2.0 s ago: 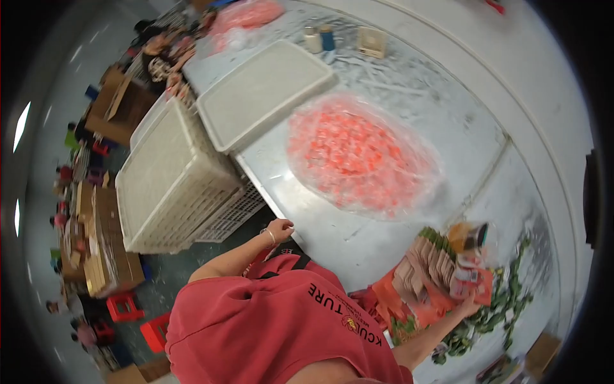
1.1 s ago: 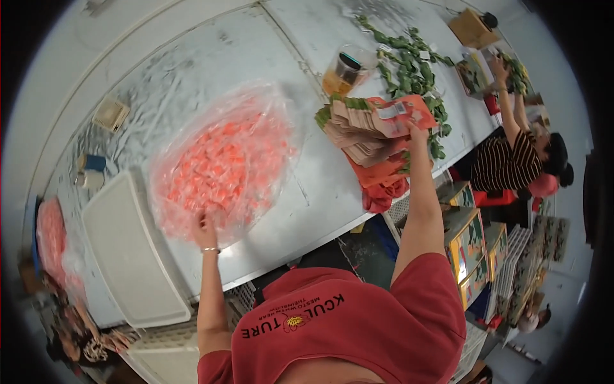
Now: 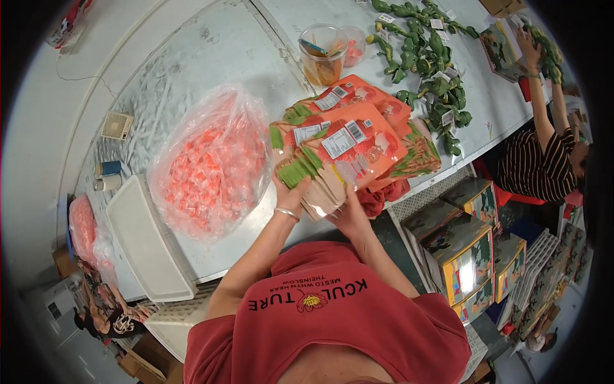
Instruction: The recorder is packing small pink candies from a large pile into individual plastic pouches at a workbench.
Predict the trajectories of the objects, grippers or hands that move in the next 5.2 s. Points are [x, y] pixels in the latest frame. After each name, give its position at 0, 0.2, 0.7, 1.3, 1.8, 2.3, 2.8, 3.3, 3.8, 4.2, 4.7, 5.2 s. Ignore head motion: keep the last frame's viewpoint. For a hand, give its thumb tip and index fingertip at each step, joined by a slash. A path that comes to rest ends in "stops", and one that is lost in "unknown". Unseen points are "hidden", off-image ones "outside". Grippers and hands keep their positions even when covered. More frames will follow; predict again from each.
stack of orange printed pouches: [343, 156] [346, 161] [358, 165] [322, 197] [204, 218] [188, 224] [192, 242] [210, 237] [203, 215] [203, 174] [200, 213] [222, 226]
large clear bag of pink candies: [211, 165] [211, 163] [224, 153] [224, 153] [224, 153] [224, 153] [224, 153] [219, 154] [226, 144] [222, 117] [216, 130] [216, 132]
banded bundle of orange pouches: [307, 132] [307, 132] [312, 151] [328, 118] stops
red plastic stool: outside outside outside outside [346, 264] [351, 263] hidden hidden hidden hidden hidden hidden
left hand: [308, 175]/[284, 159] [282, 144]/[275, 138] [347, 129]/[332, 124] [307, 190]/[306, 172] [185, 220]/[184, 202] [174, 241]/[168, 226] [179, 253]/[176, 244] [196, 252]/[192, 241] [191, 225]/[188, 215] [191, 183]/[190, 173] [191, 224]/[187, 213] [203, 241]/[202, 227]
right hand: [352, 184]/[343, 186] [361, 178]/[350, 175] [364, 183]/[362, 178] [327, 219]/[340, 204] [331, 265]/[330, 264] [329, 282]/[328, 278] [316, 245]/[317, 244] [232, 167]/[224, 148] [260, 174]/[264, 148] [254, 139]/[255, 113] [253, 168]/[246, 155] [221, 199]/[214, 195]

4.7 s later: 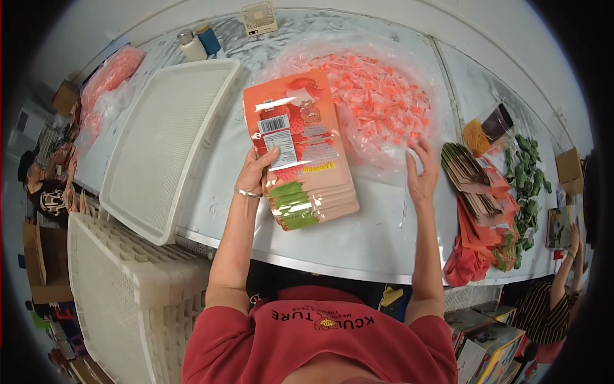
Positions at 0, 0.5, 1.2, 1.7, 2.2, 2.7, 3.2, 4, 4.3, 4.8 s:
stack of orange printed pouches: [300, 149] [313, 195] [317, 224] [272, 218] [233, 181] [247, 176] [265, 185] [267, 195] [278, 204] [290, 198]
clear cup holding rubber bands and a phone: [487, 131] [487, 131] [487, 131] [487, 131] [487, 131] [483, 114] [495, 111] stops
thin yellow rubber band: hidden hidden [373, 163] [436, 161] hidden hidden hidden hidden hidden hidden
left hand: [277, 149]/[279, 135] [282, 179]/[294, 163] [292, 197]/[309, 186] [242, 207]/[237, 175] [214, 179]/[201, 144] [234, 185]/[237, 158] [275, 208]/[267, 169] [237, 200]/[221, 189] [249, 206]/[243, 200] [283, 209]/[274, 206]
right hand: [402, 158]/[409, 141] [348, 156]/[336, 146] [413, 166]/[407, 167] [444, 155]/[442, 155] [510, 128]/[511, 117] [487, 104]/[492, 104] [502, 98]/[508, 99] outside [298, 207]/[313, 180] [307, 183]/[303, 152]

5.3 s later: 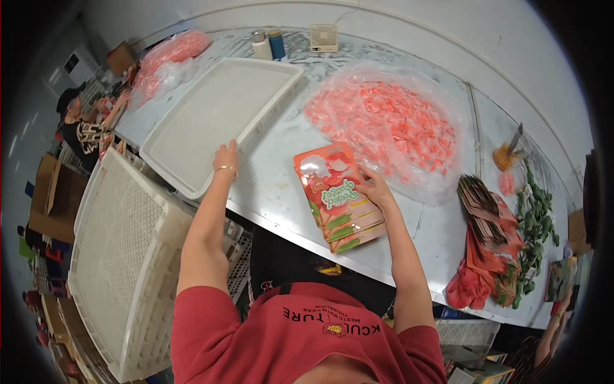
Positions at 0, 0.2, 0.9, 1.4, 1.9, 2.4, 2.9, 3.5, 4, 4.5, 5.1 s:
stack of orange printed pouches: [339, 197] [340, 197] [349, 204] [349, 204] [349, 204] [349, 204] [334, 198] [319, 192] [318, 196] [323, 208] [323, 208]
large clear bag of pink candies: [386, 128] [386, 128] [394, 124] [397, 121] [399, 119] [395, 123] stops
white perforated tray: [221, 123] [232, 132] stops
left hand: [235, 155]/[231, 144] [259, 168]/[258, 153] [353, 157]/[354, 146] [331, 132]/[323, 109] [368, 151]/[380, 127] [368, 159]/[381, 132] [309, 196]/[297, 182] [321, 220]/[318, 201] [326, 208]/[316, 208] [334, 195]/[324, 198] [335, 172]/[330, 173]
right hand: [355, 188]/[357, 163] [357, 186]/[360, 164] [398, 182]/[401, 182] [424, 162]/[434, 154] [452, 184]/[460, 174] [465, 205]/[466, 200] [375, 214]/[382, 203] [361, 217]/[354, 195] [348, 210]/[345, 197] [345, 203]/[342, 194] [340, 207]/[342, 202]

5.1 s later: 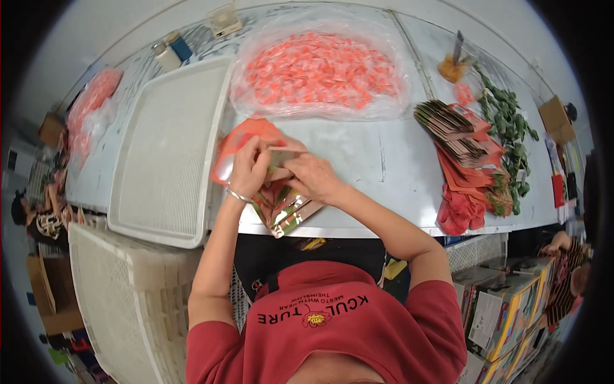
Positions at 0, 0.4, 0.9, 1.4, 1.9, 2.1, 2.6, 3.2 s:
large clear bag of pink candies: [319, 70] [319, 70] [319, 70] [319, 70] [317, 81] [319, 92] [321, 75] [328, 91]
single orange printed pouch: [254, 158] [267, 164] [263, 171] stops
handful of wrapped pink candies: hidden hidden [358, 145] [346, 153] [356, 155] stops
left hand: [271, 150]/[267, 153] [286, 172]/[288, 167] [282, 176]/[283, 171] [293, 189]/[289, 175] [264, 42]/[256, 36] [273, 43]/[258, 35] [273, 28]/[269, 31] [283, 30]/[279, 25]
right hand: [291, 182]/[292, 176] [341, 99]/[346, 97] [358, 148]/[361, 134] [346, 149]/[349, 135] [351, 35]/[369, 18] [346, 40]/[363, 29] [357, 7]/[360, 8] [391, 37]/[391, 37]

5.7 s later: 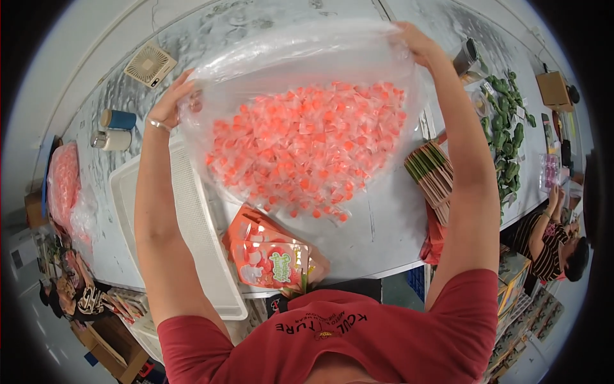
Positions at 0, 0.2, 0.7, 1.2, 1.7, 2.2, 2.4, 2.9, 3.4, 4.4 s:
large clear bag of pink candies: [305, 130] [316, 132] [323, 142] [323, 143] [318, 144] [323, 173] stops
handful of wrapped pink candies: hidden hidden hidden hidden hidden hidden [352, 218] [378, 260] [382, 266] [382, 266]
left hand: [201, 79]/[207, 73] [226, 84]/[219, 75] [235, 102]/[233, 100] [257, 101]/[255, 104] [264, 123]/[251, 109] [240, 173]/[241, 166] [298, 252]/[288, 248] [295, 267]/[286, 268] [285, 257]/[281, 260] [302, 269]/[302, 261]
right hand: [379, 32]/[373, 27] [380, 56]/[379, 42] [383, 72]/[385, 74] [377, 84]/[378, 88] [372, 97]/[380, 78] [341, 214]/[342, 204] [339, 220]/[340, 211] [350, 247]/[353, 238] [299, 274]/[297, 272] [418, 221]/[414, 212]

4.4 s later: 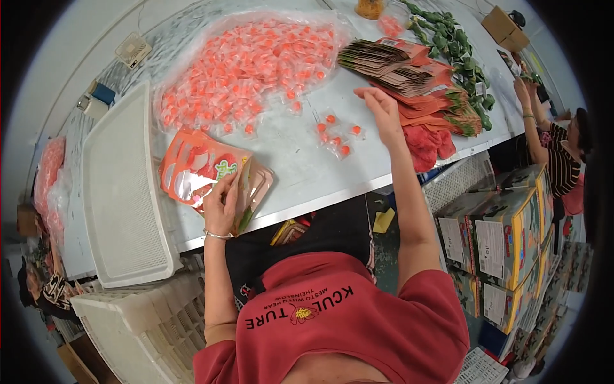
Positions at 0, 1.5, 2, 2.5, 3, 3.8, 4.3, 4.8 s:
single orange printed pouch: [206, 175] [230, 134] [211, 101] [254, 95] [244, 92] [224, 84] [236, 85] [218, 97]
handful of wrapped pink candies: [336, 134] [342, 119] [256, 94] [259, 77] hidden hidden hidden hidden
single wrapped pink candy: hidden hidden hidden hidden hidden [276, 148] [300, 104] hidden
left hand: [234, 187]/[233, 178] [226, 131]/[225, 143] [241, 89]/[239, 91] [249, 86]/[246, 94] [231, 79]/[237, 88] [201, 70]/[205, 80] [219, 73]/[216, 90] [186, 70]/[192, 86]
right hand: [363, 96]/[355, 92] [324, 111]/[325, 107] [252, 94]/[253, 81] [267, 88]/[267, 70] [250, 110]/[245, 80] [246, 69]/[243, 55] [293, 104]/[289, 98] [237, 107]/[237, 97]

